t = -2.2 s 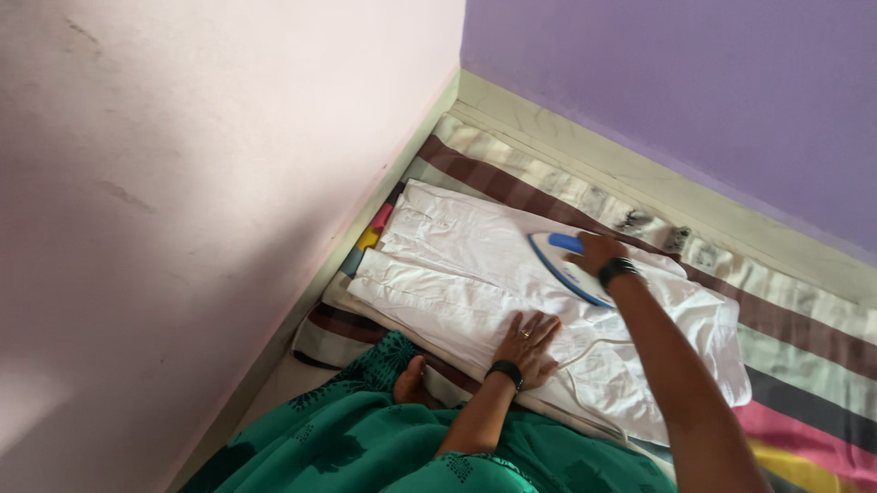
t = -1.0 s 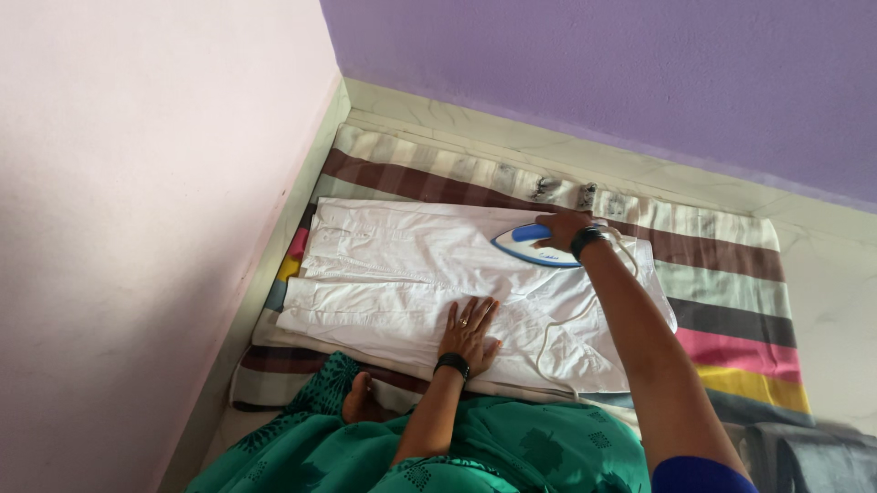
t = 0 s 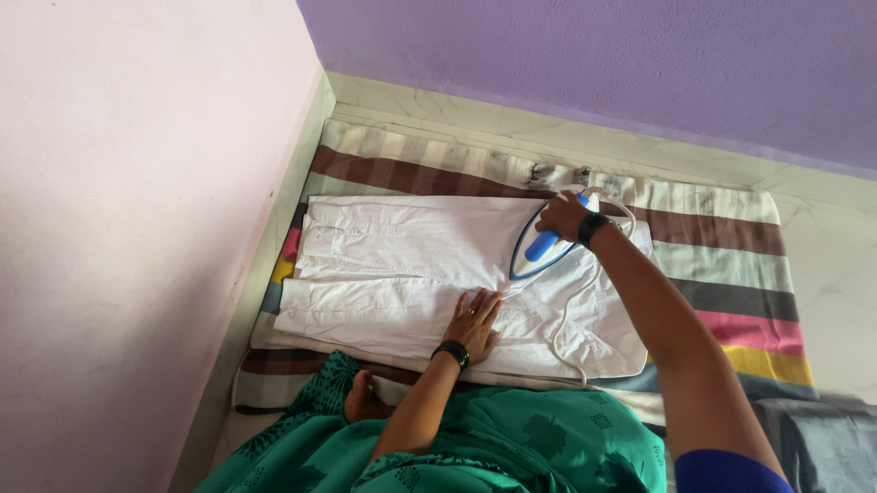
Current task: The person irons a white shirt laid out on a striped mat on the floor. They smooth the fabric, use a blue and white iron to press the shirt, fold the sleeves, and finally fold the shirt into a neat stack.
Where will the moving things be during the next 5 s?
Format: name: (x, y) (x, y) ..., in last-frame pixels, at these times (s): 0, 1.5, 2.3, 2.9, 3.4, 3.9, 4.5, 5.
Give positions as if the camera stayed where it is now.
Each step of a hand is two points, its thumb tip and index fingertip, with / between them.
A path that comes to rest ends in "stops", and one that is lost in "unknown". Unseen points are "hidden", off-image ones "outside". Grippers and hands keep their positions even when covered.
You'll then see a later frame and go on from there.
blue and white iron: (548, 238) (508, 260) (483, 265) (444, 257) (401, 257) (440, 262) (388, 255) (384, 237)
left hand: (498, 334)/(498, 300) (501, 335)/(496, 297) (502, 332)/(499, 296) (388, 287)/(379, 271) (329, 266)/(314, 240) (330, 266)/(315, 241) (326, 269)/(311, 243) (340, 243)/(338, 215)
right hand: (554, 237)/(542, 232) (503, 264)/(501, 246) (472, 265)/(478, 249) (434, 255)/(440, 241) (394, 254)/(400, 240) (427, 257)/(436, 244) (379, 249)/(379, 227) (377, 226)/(384, 206)

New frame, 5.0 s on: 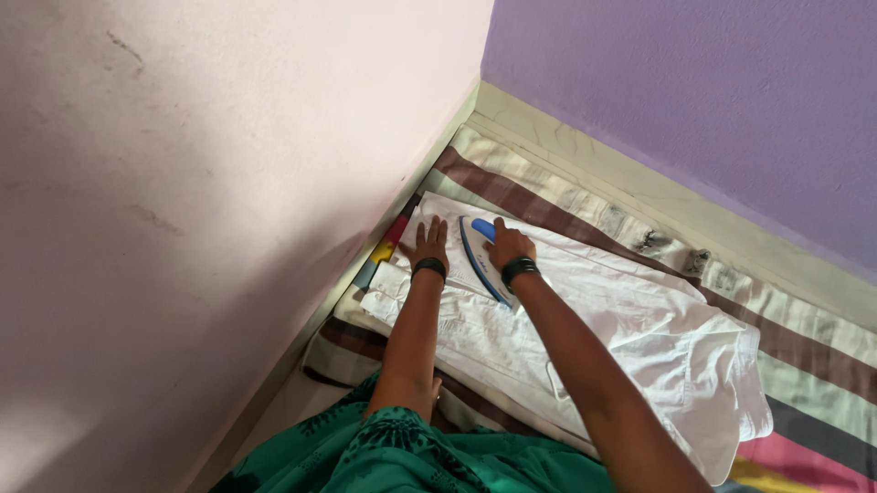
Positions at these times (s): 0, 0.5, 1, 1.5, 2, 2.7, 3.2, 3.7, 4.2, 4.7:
blue and white iron: (488, 256) (559, 271) (603, 283) (664, 308) (666, 322) (657, 332) (636, 311) (607, 266) (604, 304) (553, 256)
left hand: (438, 246)/(445, 220) (437, 255)/(443, 219) (433, 257)/(442, 219) (432, 254)/(442, 218) (434, 256)/(442, 217) (591, 395)/(599, 354) (588, 397)/(588, 344) (587, 390)/(590, 344) (592, 393)/(594, 347) (587, 386)/(587, 343)
right hand: (485, 243)/(498, 227) (555, 253)/(570, 233) (605, 266)/(622, 250) (670, 291)/(694, 280) (669, 308)/(692, 302) (660, 317)/(680, 307) (643, 299)/(658, 286) (608, 252)/(622, 239) (600, 291)/(607, 269) (550, 242)/(553, 217)

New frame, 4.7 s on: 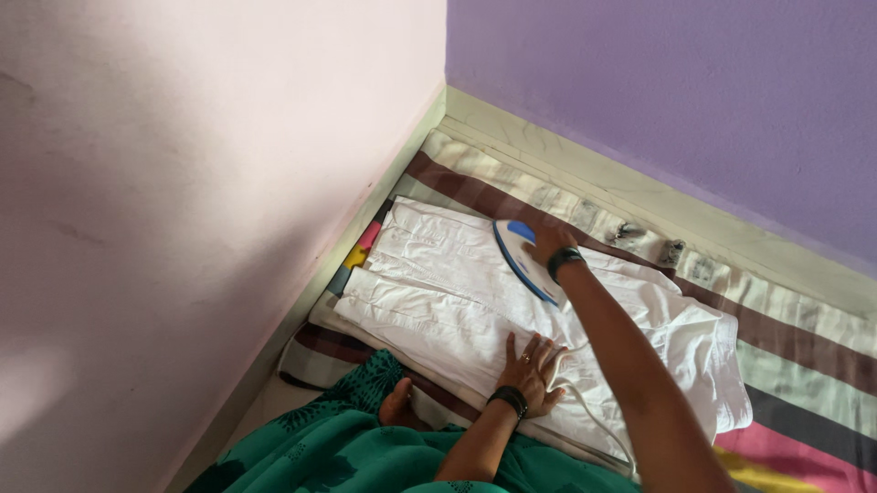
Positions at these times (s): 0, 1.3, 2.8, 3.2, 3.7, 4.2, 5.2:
blue and white iron: (528, 259) (512, 249) (516, 287) (564, 310) (495, 288) (611, 319) (708, 382)
right hand: (524, 246)/(526, 220) (501, 245)/(496, 220) (509, 285)/(501, 260) (557, 308)/(551, 282) (493, 287)/(488, 262) (616, 327)/(604, 302) (715, 390)/(717, 365)

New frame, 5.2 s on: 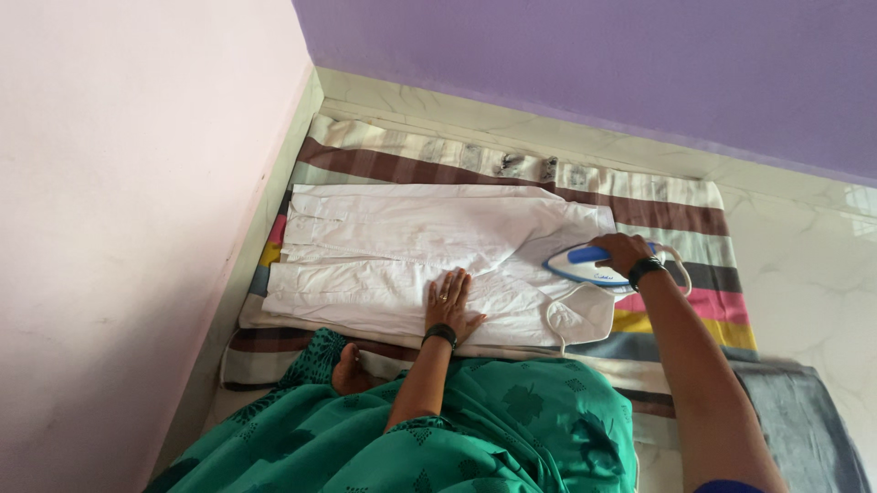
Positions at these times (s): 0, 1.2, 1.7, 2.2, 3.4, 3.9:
blue and white iron: (598, 264) (688, 366) (684, 363) (663, 374) stops
white shirt: (445, 263) (445, 263) (445, 263) (472, 261) (459, 258) (464, 261)
left hand: (483, 316)/(467, 273) (398, 277)/(373, 282) (356, 288)/(341, 309) (331, 286)/(322, 309) (273, 261)/(272, 264) (284, 255)/(282, 254)
right hand: (595, 265)/(592, 245) (679, 358)/(713, 368) (666, 362)/(727, 367) (688, 349)/(720, 348) (331, 312)/(343, 274) (322, 284)/(315, 246)

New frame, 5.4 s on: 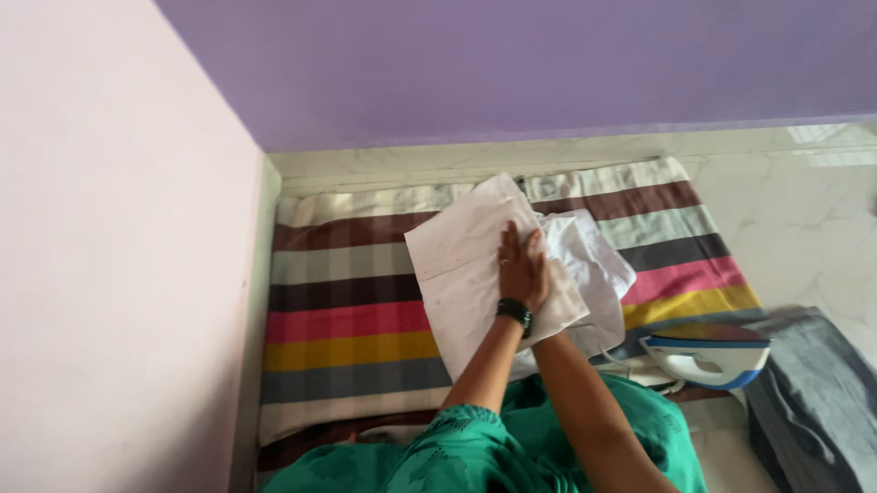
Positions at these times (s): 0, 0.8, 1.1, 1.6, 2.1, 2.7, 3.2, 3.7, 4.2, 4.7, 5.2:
white shirt: (510, 277) (510, 290) (515, 288) (519, 282) (523, 288) (516, 289) (510, 286) (471, 295) (473, 303) (470, 296) (468, 296)
left hand: (547, 257)/(535, 230) (447, 308)/(434, 319) (450, 304)/(437, 310) (435, 272)/(432, 260) (436, 279)/(431, 276) (438, 282)/(434, 281) (447, 272)/(429, 273) (432, 321)/(401, 293) (481, 389)/(478, 351) (502, 317)/(491, 301) (511, 355)/(520, 313)
right hand: (524, 256)/(525, 234) (567, 283)/(558, 249) (591, 277)/(576, 247) (457, 308)/(449, 290) (454, 288)/(454, 273) (564, 258)/(586, 237) (571, 294)/(588, 254) (510, 303)/(516, 271) (561, 303)/(572, 298) (561, 315)/(562, 320) (564, 290)/(571, 286)

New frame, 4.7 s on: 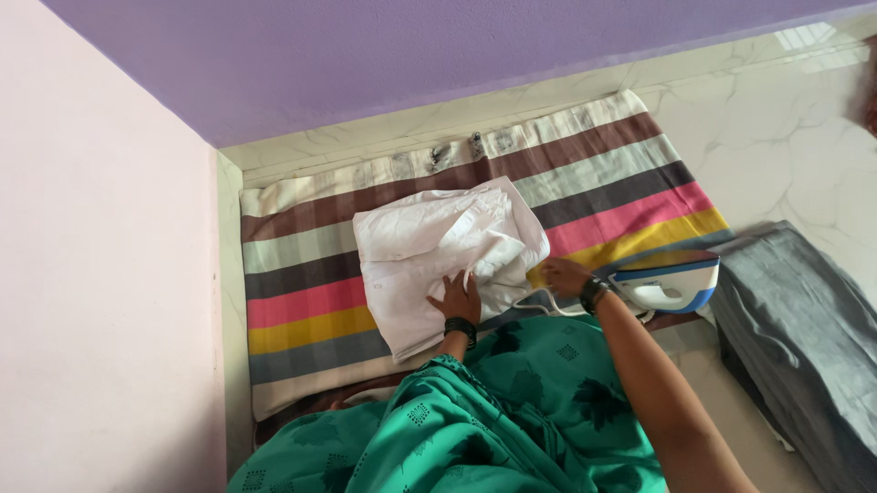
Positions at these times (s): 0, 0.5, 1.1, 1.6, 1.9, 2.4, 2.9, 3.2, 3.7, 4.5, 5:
blue and white iron: (666, 285) (666, 285) (666, 285) (666, 285) (666, 285) (666, 285) (666, 285) (665, 277) (480, 280) (417, 307) (474, 287)
left hand: (480, 281)/(469, 266) (493, 316)/(497, 274) (501, 323)/(499, 276) (500, 321)/(502, 279) (517, 308)/(504, 272) (486, 335)/(485, 299) (388, 338)/(380, 293) (402, 316)/(377, 307) (406, 323)/(396, 327) (397, 333)/(396, 339) (394, 333)/(396, 344)
right hand: (539, 272)/(541, 276) (540, 246)/(547, 241) (499, 256)/(488, 258) (478, 214)/(481, 198) (471, 189)/(476, 165) (500, 237)/(498, 208) (693, 257)/(741, 248) (672, 266)/(699, 259) (504, 270)/(496, 250) (423, 303)/(412, 288) (480, 281)/(463, 270)

